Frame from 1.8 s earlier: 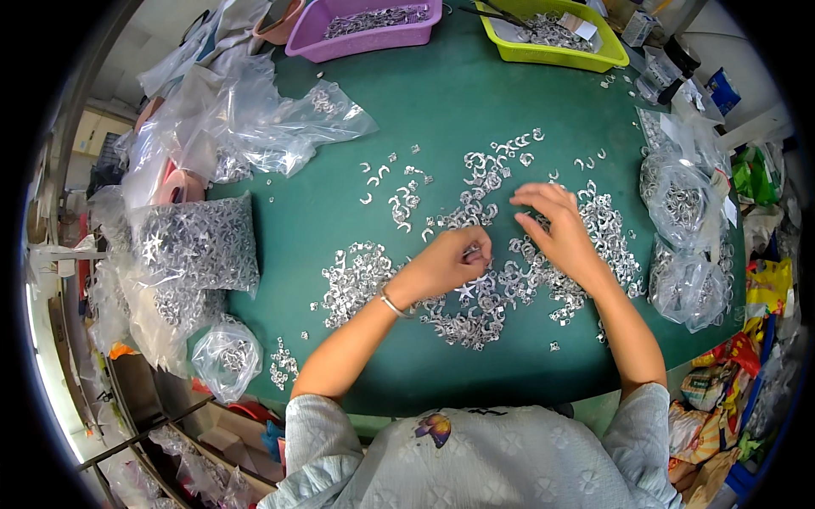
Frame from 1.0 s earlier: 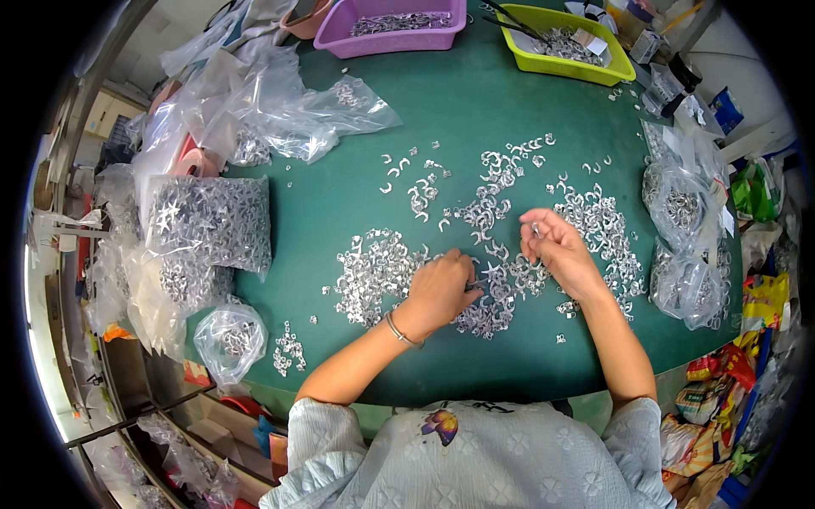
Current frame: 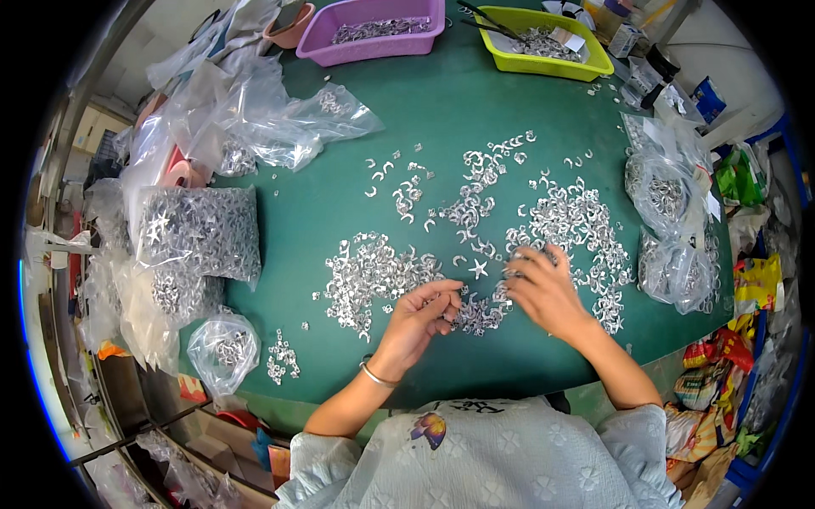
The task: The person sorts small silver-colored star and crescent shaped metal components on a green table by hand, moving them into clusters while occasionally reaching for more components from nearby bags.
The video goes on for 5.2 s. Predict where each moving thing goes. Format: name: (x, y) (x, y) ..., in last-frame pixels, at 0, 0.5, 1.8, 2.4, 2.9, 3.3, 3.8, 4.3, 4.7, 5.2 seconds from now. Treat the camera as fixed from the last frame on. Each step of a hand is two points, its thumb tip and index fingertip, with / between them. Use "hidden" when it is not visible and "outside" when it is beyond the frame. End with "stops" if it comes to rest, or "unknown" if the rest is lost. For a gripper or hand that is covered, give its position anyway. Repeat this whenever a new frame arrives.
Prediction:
handful of silver star pieces: (440, 311) (433, 317) (487, 333) (483, 335) (485, 338) (495, 338) (472, 369) (361, 352) (320, 341) hidden
left hand: (446, 290)/(461, 291) (435, 285)/(457, 296) (498, 309)/(513, 303) (495, 315)/(509, 306) (495, 318)/(510, 309) (504, 311)/(521, 311) (482, 344)/(499, 336) (348, 333)/(366, 315) (292, 326)/(305, 307) (119, 206)/(125, 192)
right hand: (510, 293)/(510, 285) (476, 280)/(476, 266) (577, 263)/(585, 244) (583, 255)/(590, 247) (587, 248)/(590, 246) (536, 298)/(535, 287) (524, 321)/(517, 297) (491, 323)/(485, 313) stops

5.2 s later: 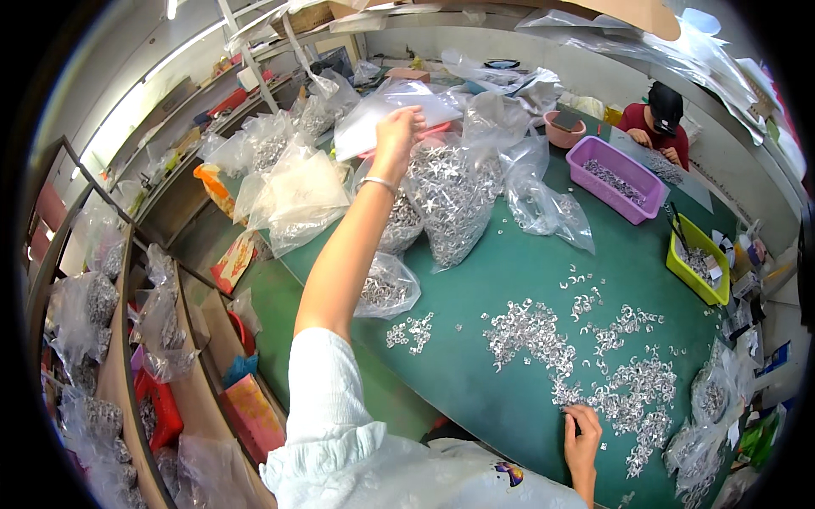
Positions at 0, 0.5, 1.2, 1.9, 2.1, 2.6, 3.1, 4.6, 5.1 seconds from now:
left hand: (411, 117)/(419, 115) (456, 178)/(466, 165) (500, 418)/(522, 398) (497, 401)/(518, 380) (514, 420)/(538, 403) (514, 436)/(536, 419) (514, 436)/(536, 424) (509, 428)/(524, 421) (510, 427)/(523, 421)
right hand: (570, 417)/(568, 412) (560, 412)/(580, 392) (553, 433)/(567, 408) (542, 431)/(560, 405) (519, 440)/(538, 413) (530, 444)/(556, 415) (547, 424)/(558, 402) (566, 421)/(577, 399) (566, 425)/(576, 403)

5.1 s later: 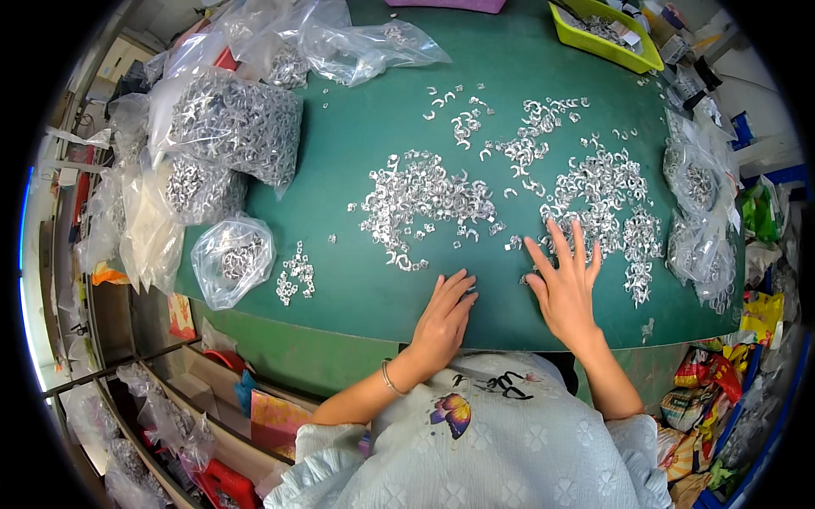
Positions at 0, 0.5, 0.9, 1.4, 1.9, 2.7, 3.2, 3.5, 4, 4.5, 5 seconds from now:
pile of small square silver pieces: (420, 201) (420, 201) (420, 201) (420, 201) (413, 188) (397, 192) (392, 190) (391, 191) (387, 197) stops
left hand: (466, 308)/(475, 295) (458, 256)/(468, 231) (467, 316)/(483, 293) (435, 266)/(438, 239) (384, 256)/(399, 226) (414, 255)/(422, 219) (412, 255)/(420, 215) (410, 241)/(392, 207) (436, 271)/(441, 240) (412, 223)/(414, 198) (418, 249)/(419, 240)
right hand: (528, 275)/(526, 246) (510, 306)/(515, 274) (506, 314)/(512, 271) (490, 262)/(504, 226) (508, 233)/(497, 206) (471, 225)/(457, 194) (445, 227)/(431, 194) (481, 229)/(472, 192) (488, 229)/(474, 198) (438, 197)/(430, 184) (484, 267)/(482, 258)

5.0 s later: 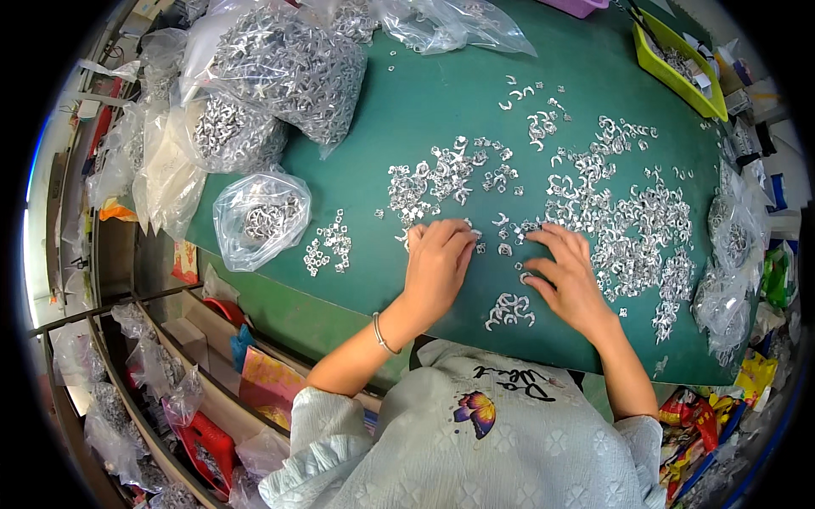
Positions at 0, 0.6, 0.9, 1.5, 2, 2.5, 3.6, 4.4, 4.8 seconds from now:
large pile of silver crescent pieces: (635, 237) (635, 237) (635, 237) (658, 217) stops
pile of small square silver pieces: (443, 176) (443, 176) (443, 176) (443, 176) (443, 176) (461, 180) stops
left hand: (467, 242)/(472, 233) (494, 308)/(508, 295) (479, 275)/(503, 249) (520, 326)/(539, 305) (554, 260)/(578, 246) (493, 236)/(529, 213) (505, 269)/(538, 238) (531, 224)/(557, 193) (509, 232)/(536, 203)
right hand: (530, 274)/(531, 265) (541, 274)/(544, 265) (514, 329)/(519, 288) (564, 241)/(600, 214) (609, 254)/(611, 236) (591, 258)/(582, 238) (550, 289)/(558, 258) (571, 233)/(579, 201) (586, 246)/(595, 217)

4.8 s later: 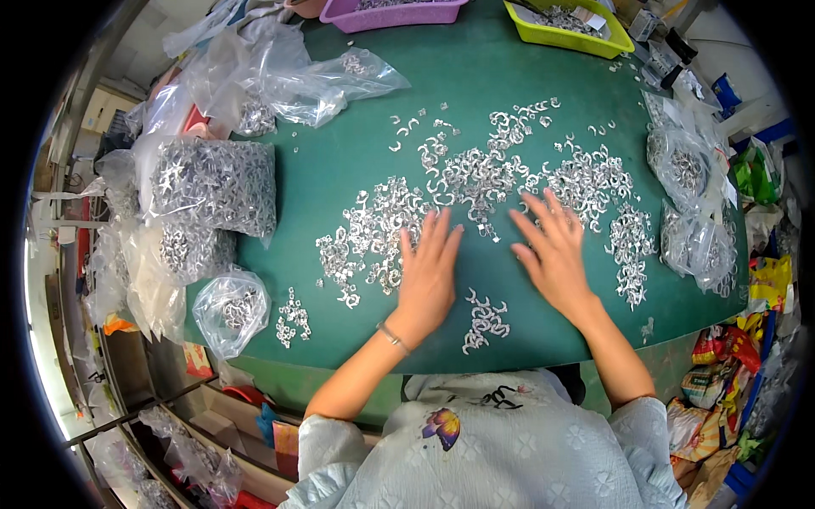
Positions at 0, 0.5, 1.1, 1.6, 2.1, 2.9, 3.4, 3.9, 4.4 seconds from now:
left hand: (438, 261)/(453, 225) (470, 262)/(479, 226) (451, 324)/(475, 290) (463, 282)/(485, 243) (473, 301)/(499, 266) (496, 295)/(518, 260) (479, 224)/(490, 187) (457, 276)/(458, 237) (473, 272)/(484, 233)
right hand: (516, 246)/(515, 216) (488, 243)/(481, 206) (531, 285)/(529, 248) (549, 265)/(555, 232) unknown

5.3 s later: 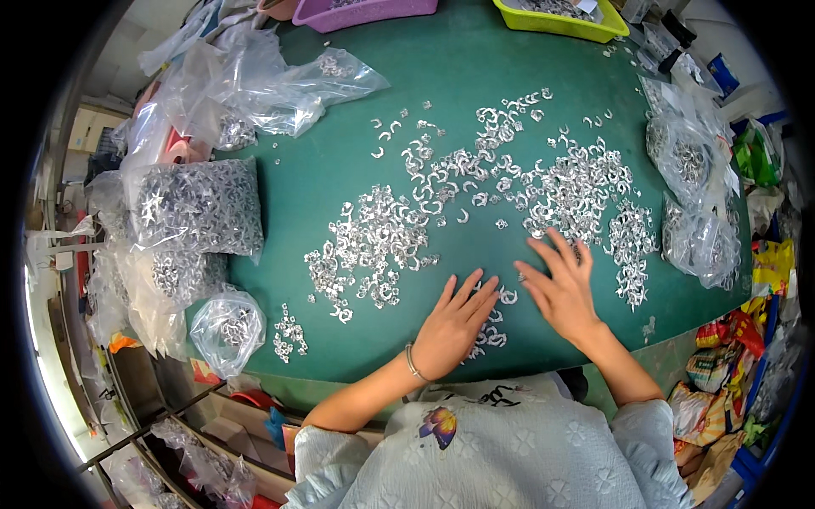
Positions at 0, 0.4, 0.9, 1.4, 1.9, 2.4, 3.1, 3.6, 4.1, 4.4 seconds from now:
left hand: (476, 321)/(495, 293) (469, 274)/(480, 240) (443, 231)/(446, 193) (447, 254)/(462, 214) (457, 261)/(461, 229) (446, 273)/(448, 242) (459, 303)/(459, 260) (464, 254)/(460, 244) (482, 227)/(481, 214) (483, 88)/(472, 62)
right hand: (530, 286)/(523, 267) (513, 260)/(511, 226) (492, 288)/(489, 246) (490, 280)/(489, 233) (495, 250)/(490, 209) (489, 290)/(477, 242) (502, 320)/(492, 270) (514, 290)/(512, 249) (524, 283)/(519, 259) (528, 281)/(524, 261)

